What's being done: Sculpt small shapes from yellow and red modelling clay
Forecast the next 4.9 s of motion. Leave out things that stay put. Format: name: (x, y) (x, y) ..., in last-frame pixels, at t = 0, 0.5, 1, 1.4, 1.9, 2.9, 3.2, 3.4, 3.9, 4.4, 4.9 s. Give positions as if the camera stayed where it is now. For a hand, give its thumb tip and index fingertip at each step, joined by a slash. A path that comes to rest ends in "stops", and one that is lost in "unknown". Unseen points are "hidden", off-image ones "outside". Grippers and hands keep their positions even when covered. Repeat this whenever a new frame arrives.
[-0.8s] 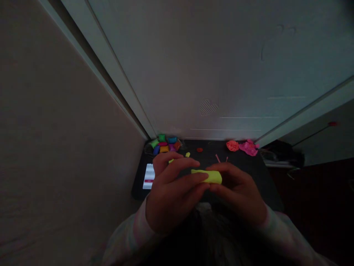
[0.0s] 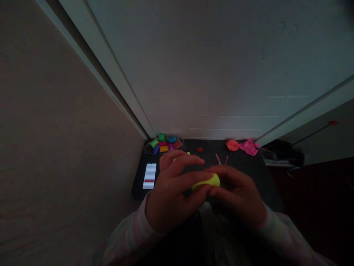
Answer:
large yellow clay piece: (209, 181) (210, 182) (206, 178) (205, 179) (204, 176) (209, 166) (201, 164) (209, 174) (216, 182) (217, 184) (215, 180)
left hand: (204, 183)/(211, 179) (207, 185)/(214, 180) (204, 181)/(206, 175) (202, 181)/(204, 176) (201, 183)/(204, 170) (202, 184)/(191, 152) (205, 176)/(206, 162) (206, 182)/(209, 168) (204, 188)/(211, 177) (206, 192)/(213, 181) (203, 189)/(211, 178)
right hand: (207, 191)/(203, 174) (205, 191)/(202, 175) (204, 190)/(202, 172) (208, 187)/(201, 171) (213, 187)/(209, 171) (215, 180)/(222, 168) (213, 182)/(217, 166) (218, 178)/(217, 169) (220, 184)/(218, 179) (219, 184)/(217, 180) (218, 183)/(215, 179)

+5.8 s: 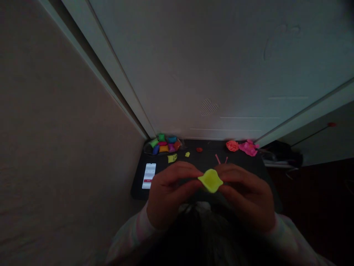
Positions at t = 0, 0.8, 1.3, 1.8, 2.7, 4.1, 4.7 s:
large yellow clay piece: (211, 181) (215, 197) (211, 181) (209, 175) (201, 163) stops
left hand: (200, 185)/(205, 179) (207, 201)/(209, 179) (206, 191)/(204, 174) (209, 186)/(206, 170) (196, 171)/(199, 167) (199, 173)/(202, 166) (196, 170)/(199, 163)
right hand: (218, 186)/(216, 181) (221, 191)/(220, 191) (216, 182)/(215, 179) (215, 174)/(211, 174) (207, 174)/(204, 164) (210, 172)/(206, 165) (211, 171)/(212, 162)

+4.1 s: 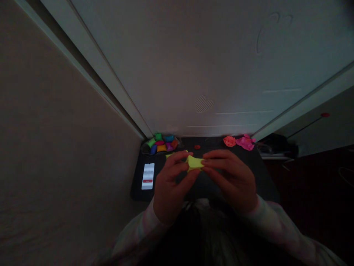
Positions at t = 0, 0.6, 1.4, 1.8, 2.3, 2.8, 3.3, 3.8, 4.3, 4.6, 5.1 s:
large yellow clay piece: (195, 163) (195, 161) (197, 168) (197, 173) (196, 174) (197, 183) (198, 183) (200, 185) (199, 173) stops
left hand: (195, 172)/(198, 166) (192, 170)/(195, 162) (198, 176)/(197, 172) (195, 178)/(196, 177) (196, 180)/(197, 177) (188, 181)/(194, 176) (193, 181)/(198, 180) (193, 184)/(199, 182) (191, 183)/(194, 179) (191, 184)/(197, 179) (190, 180)/(197, 176)
right hand: (206, 171)/(202, 164) (208, 170)/(207, 160) (204, 169)/(201, 164) (201, 173)/(198, 171) (202, 174)/(198, 172) (205, 179)/(202, 175) (205, 180)/(202, 176) (205, 182)/(202, 178) (207, 181)/(204, 177) (206, 181)/(204, 175) (206, 181)/(207, 167)

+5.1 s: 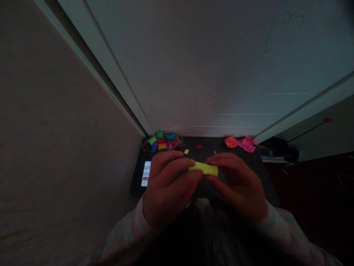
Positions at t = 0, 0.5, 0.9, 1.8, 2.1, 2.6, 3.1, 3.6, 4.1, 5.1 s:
left hand: (194, 177)/(201, 173) (195, 176)/(203, 172) (200, 176)/(205, 170) (207, 177)/(210, 172) (204, 175)/(207, 170) (196, 167)/(200, 167) (200, 173)/(203, 164) (202, 176)/(206, 168) (202, 175)/(204, 167) (199, 172)/(199, 164)
right hand: (209, 179)/(211, 165) (208, 181)/(211, 166) (210, 181)/(207, 167) (207, 182)/(205, 166) (208, 184)/(208, 166) (213, 179)/(214, 166) (213, 174)/(211, 168) (214, 174)/(212, 172) (215, 174)/(212, 172) (213, 174)/(210, 170)

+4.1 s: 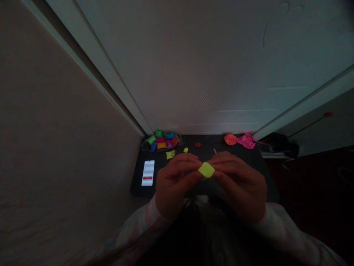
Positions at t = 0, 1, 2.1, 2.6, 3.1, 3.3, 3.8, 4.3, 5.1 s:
left hand: (199, 175)/(200, 167) (196, 172)/(195, 164) (203, 181)/(206, 172) (200, 182)/(206, 174) (202, 183)/(206, 174) (201, 181)/(206, 177) (199, 179)/(203, 172) (198, 178)/(199, 170) (201, 182)/(205, 172)

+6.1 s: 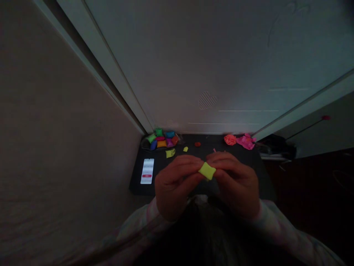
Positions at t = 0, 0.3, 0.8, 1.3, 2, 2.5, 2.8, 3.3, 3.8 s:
large yellow clay piece: (207, 171) (206, 170) (201, 163) (204, 162) (206, 165) (205, 166) (207, 167) (193, 158) (195, 151)
left hand: (201, 176)/(207, 169) (201, 175)/(206, 166) (201, 167)/(196, 152) (196, 168)/(197, 156) (200, 171)/(204, 163) (200, 173)/(203, 161) (199, 172)/(203, 163) (184, 150)/(185, 141) (185, 150)/(190, 147)
right hand: (212, 172)/(208, 169) (211, 171)/(209, 167) (210, 167)/(213, 160) (209, 166)/(206, 160) (207, 170)/(206, 162) (209, 169)/(205, 163) (210, 169)/(207, 163) (208, 170)/(200, 153) (206, 169)/(203, 153)

